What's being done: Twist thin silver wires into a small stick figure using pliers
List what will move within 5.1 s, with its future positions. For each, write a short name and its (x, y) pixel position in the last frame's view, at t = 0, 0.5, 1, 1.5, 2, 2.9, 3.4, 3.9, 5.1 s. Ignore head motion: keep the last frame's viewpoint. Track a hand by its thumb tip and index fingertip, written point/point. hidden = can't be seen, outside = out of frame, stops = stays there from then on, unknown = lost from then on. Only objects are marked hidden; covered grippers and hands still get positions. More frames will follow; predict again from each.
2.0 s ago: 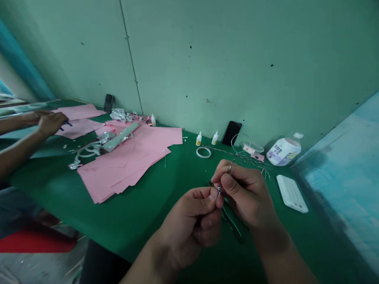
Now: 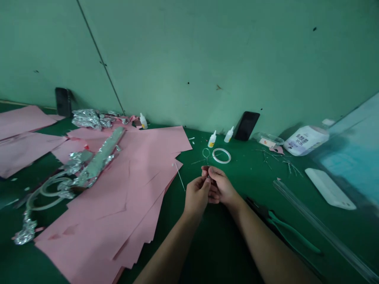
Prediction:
silver wire stick figure: (207, 174) (212, 177) (211, 176) (212, 177) (210, 177) (209, 176) (214, 178) (214, 180) (216, 182)
left hand: (215, 176)/(214, 183) (218, 180)/(215, 186) (213, 182)/(216, 187) (214, 182)/(215, 183) (212, 181)/(213, 190) (211, 181)/(212, 187) (214, 183)/(214, 186) (216, 183)/(217, 192) (226, 191)/(223, 192)
right hand: (208, 167)/(204, 169) (213, 164)/(209, 168) (214, 166)/(207, 168) (215, 167)/(210, 166) (212, 171)/(210, 169) (210, 167)/(213, 167) (216, 161)/(213, 164) (218, 161)/(213, 164) (219, 160)/(213, 162)

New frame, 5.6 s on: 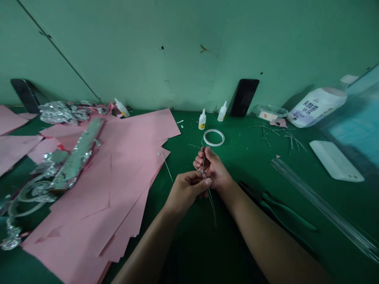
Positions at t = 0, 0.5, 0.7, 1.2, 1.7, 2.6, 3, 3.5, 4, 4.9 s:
silver wire stick figure: (204, 172) (206, 170) (209, 172) (211, 173) (204, 170) (196, 163) (197, 165) (256, 192) (282, 130) (278, 124)
left hand: (213, 179)/(212, 185) (213, 177)/(208, 185) (215, 180)/(209, 185) (220, 184)/(211, 188) (214, 179)/(210, 172) (201, 168)/(204, 171) (203, 169)/(206, 181) (267, 205)/(253, 221) (297, 138)/(271, 167) (291, 135)/(271, 166)
right hand: (207, 145)/(204, 150) (209, 144)/(210, 147) (211, 144)/(211, 147) (213, 148)/(209, 148) (207, 148)/(206, 150) (196, 152)/(198, 145) (204, 142)/(197, 148) (327, 131)/(272, 129) (324, 81)/(291, 102) (312, 103)/(292, 99)

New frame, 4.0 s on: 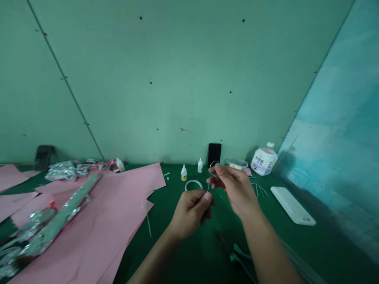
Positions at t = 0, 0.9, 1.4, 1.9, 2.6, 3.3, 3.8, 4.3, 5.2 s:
silver wire stick figure: (208, 187) (206, 184) (206, 186) (209, 187) (205, 180) (211, 178) (214, 189) (215, 186) (216, 185)
left hand: (213, 192)/(213, 212) (211, 190)/(212, 210) (207, 193)/(206, 220) (208, 192)/(205, 209) (199, 186)/(197, 196) (212, 190)/(220, 187) (221, 198)/(229, 202) (221, 193)/(221, 193) (220, 196)/(222, 194)
right hand: (214, 166)/(210, 172) (213, 175)/(207, 172) (214, 176)/(208, 174) (216, 175)/(219, 183) (214, 173)/(214, 178) (220, 164)/(223, 165) (209, 173)/(211, 176) (215, 168)/(217, 169) (217, 169)/(218, 168)

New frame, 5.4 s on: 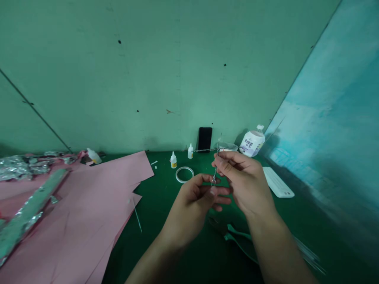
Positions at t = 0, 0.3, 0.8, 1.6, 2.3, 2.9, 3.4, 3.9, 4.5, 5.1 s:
silver wire stick figure: (214, 174) (214, 175) (215, 175) (214, 174) (215, 174) (214, 176) (214, 177) (214, 177) (215, 175) (187, 195)
left hand: (219, 186)/(221, 185) (219, 186)/(221, 184) (223, 188)/(223, 185) (222, 184)/(222, 185) (221, 180)/(226, 185) (224, 188)/(229, 192) (222, 191)/(226, 192) (222, 195)/(220, 193) (224, 205)/(222, 205) (173, 169)/(179, 165)
right hand: (215, 156)/(214, 155) (216, 156)/(214, 156) (216, 156)/(215, 156) (216, 156)/(216, 154) (216, 157)/(215, 154) (212, 159)/(211, 157) (212, 160)/(211, 157) (213, 159)/(211, 157) (214, 157)/(212, 158) (183, 183)/(183, 184)

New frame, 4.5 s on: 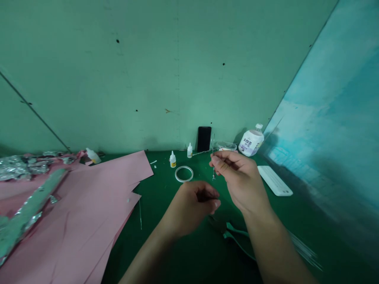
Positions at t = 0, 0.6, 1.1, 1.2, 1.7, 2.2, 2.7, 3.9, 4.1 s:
silver wire stick figure: (213, 174) (186, 193) (182, 191) (182, 191) (180, 202) (175, 189) (175, 186) (189, 188) (187, 179)
left hand: (222, 204)/(221, 203) (172, 168)/(177, 164) (172, 170)/(177, 166) (173, 170)/(178, 164) (175, 177)/(175, 175) (177, 175)/(178, 182) (175, 174)/(176, 178) (174, 174)/(174, 172) (171, 173)/(170, 185)
right hand: (212, 156)/(210, 157) (181, 182)/(181, 183) (181, 184)/(180, 191) (180, 185)/(180, 192) (177, 184)/(176, 196) (184, 184)/(176, 189) (180, 184)/(176, 187) (184, 175)/(175, 177) (180, 178)/(174, 173)

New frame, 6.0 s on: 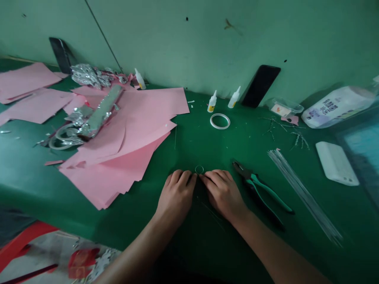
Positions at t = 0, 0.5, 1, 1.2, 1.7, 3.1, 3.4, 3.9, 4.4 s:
silver wire stick figure: (198, 188) (198, 189) (198, 190) (197, 190) (196, 187) (192, 180) (190, 181) (194, 189) (195, 183)
left hand: (191, 184)/(197, 175) (194, 179)/(195, 179) (196, 178)/(194, 181) (197, 179)/(194, 181) (198, 186)/(192, 186) (202, 177)/(201, 186) (195, 181)/(196, 180) (195, 190)/(194, 171) (196, 210)/(194, 208)
right hand: (207, 182)/(198, 176) (212, 177)/(206, 178) (209, 180)/(201, 178) (209, 179)/(200, 178) (199, 169)/(199, 166) (192, 173)/(193, 174) (191, 166)/(192, 164) (206, 179)/(199, 171) (205, 170)/(203, 171)

